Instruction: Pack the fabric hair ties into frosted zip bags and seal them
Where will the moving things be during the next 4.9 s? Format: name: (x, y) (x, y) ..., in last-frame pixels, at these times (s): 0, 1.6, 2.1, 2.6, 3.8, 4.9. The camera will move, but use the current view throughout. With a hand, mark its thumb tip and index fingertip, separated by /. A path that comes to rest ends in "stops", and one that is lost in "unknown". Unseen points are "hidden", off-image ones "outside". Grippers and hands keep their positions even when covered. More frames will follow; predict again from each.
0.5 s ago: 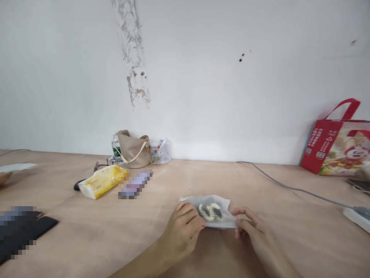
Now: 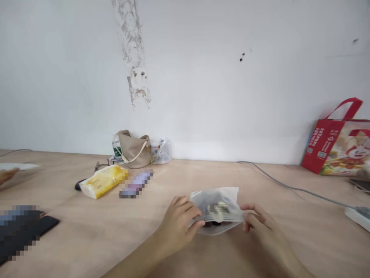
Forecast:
frosted zip bag: (216, 210) (201, 221) (200, 222) (202, 234) (206, 238) (213, 230)
bunch of fabric hair ties: (214, 213) (199, 230) (199, 232) (200, 237) (207, 246) (213, 243)
cream ribbed hair tie: hidden (205, 246) (205, 248) (207, 249) (219, 257) (219, 253)
left hand: (201, 222)/(200, 220) (181, 194)/(185, 200) (177, 195)/(178, 197) (190, 203)/(195, 211) (191, 217)/(171, 237) (201, 211)/(195, 218)

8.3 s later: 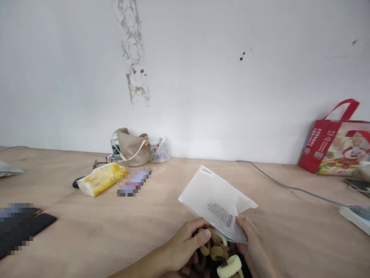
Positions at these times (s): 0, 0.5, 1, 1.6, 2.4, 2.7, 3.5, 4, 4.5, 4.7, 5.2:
frosted zip bag: (216, 202) (205, 200) (211, 205) (207, 207) (205, 211) (205, 211) stops
left hand: (213, 231)/(220, 230) (196, 207)/(200, 202) (204, 218)/(211, 216) (187, 199)/(178, 192) (191, 205)/(188, 199) (193, 202)/(189, 198) (192, 203)/(190, 200) (194, 204)/(192, 202) (195, 204)/(193, 205) stops
right hand: (235, 216)/(233, 219) (240, 207)/(232, 210) unknown

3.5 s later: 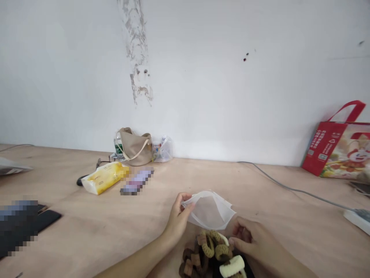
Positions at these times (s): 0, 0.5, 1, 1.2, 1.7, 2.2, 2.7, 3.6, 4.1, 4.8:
small gray hair tie: hidden hidden hidden hidden (230, 238) (231, 222) (209, 201) stops
small olive hair tie: (222, 252) (222, 252) (222, 252) (222, 252) (222, 252) (222, 252) (227, 256) (220, 208) (215, 212) (215, 212)
left hand: (195, 203)/(192, 200) (197, 204)/(194, 202) (198, 204)/(195, 205) (198, 204)/(196, 205) (198, 205)/(196, 207) (202, 209)/(201, 211) (197, 204)/(199, 204) (208, 245)/(220, 251) (208, 238)/(216, 240) (216, 261)/(216, 243)
right hand: (231, 241)/(234, 243) (234, 250)/(232, 244) (234, 247)/(230, 242) (235, 246)/(230, 241) (233, 240)/(232, 241) (234, 218)/(240, 231) (231, 247)/(224, 246) (232, 240)/(222, 237) (226, 252)/(220, 250) (225, 252)/(218, 251)

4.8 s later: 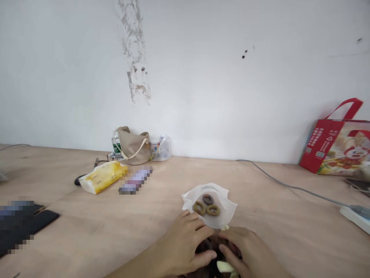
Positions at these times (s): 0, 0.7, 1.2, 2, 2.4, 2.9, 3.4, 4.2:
cream ribbed hair tie: (226, 267) (226, 267) (229, 269) (233, 271) (224, 217) (222, 221) stops
left hand: (214, 258)/(215, 240) (205, 246)/(211, 245) (209, 231)/(209, 236) outside (223, 276)/outside outside/(214, 265) (218, 275)/(213, 260) (224, 266)/(215, 264)
right hand: (223, 249)/(216, 248) (229, 230)/(224, 219) (218, 263)/(219, 262) (227, 277)/(225, 265) (234, 224)/(232, 227) (233, 231)/(230, 238) (240, 240)/(229, 238) (240, 244)/(236, 244)

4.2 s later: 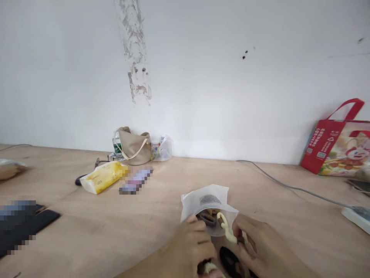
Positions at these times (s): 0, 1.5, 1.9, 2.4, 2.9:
cream ribbed hair tie: (223, 222) (221, 219) (220, 219) (220, 214) (210, 209)
black fabric hair tie: (231, 262) (231, 262) (231, 262) (231, 262) (227, 249)
left hand: (224, 267)/(215, 264) (208, 234)/(216, 241) (207, 226)/(212, 230) (212, 230)/(214, 224) (201, 211)/(204, 215)
right hand: (241, 245)/(237, 245) (230, 236)/(217, 243) (232, 241)/(213, 242) (233, 228)/(225, 231) outside

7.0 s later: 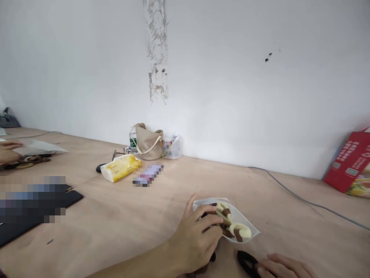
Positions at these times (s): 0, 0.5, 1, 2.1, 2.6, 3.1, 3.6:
frosted zip bag: (225, 221) (227, 220) (222, 218) (225, 213) (222, 209) (222, 207) (217, 210)
cream ribbed hair tie: (240, 231) (242, 231) hidden (226, 218) (227, 215) (227, 213) (223, 214)
black fabric hair tie: hidden hidden (232, 223) (218, 208) (219, 203) (218, 203) (213, 204)
left hand: (220, 232)/(222, 239) (221, 231)/(223, 239) (221, 234)/(223, 242) (211, 214)/(214, 220) (211, 213)/(214, 220) (209, 212)/(213, 218) (207, 215)/(211, 222)

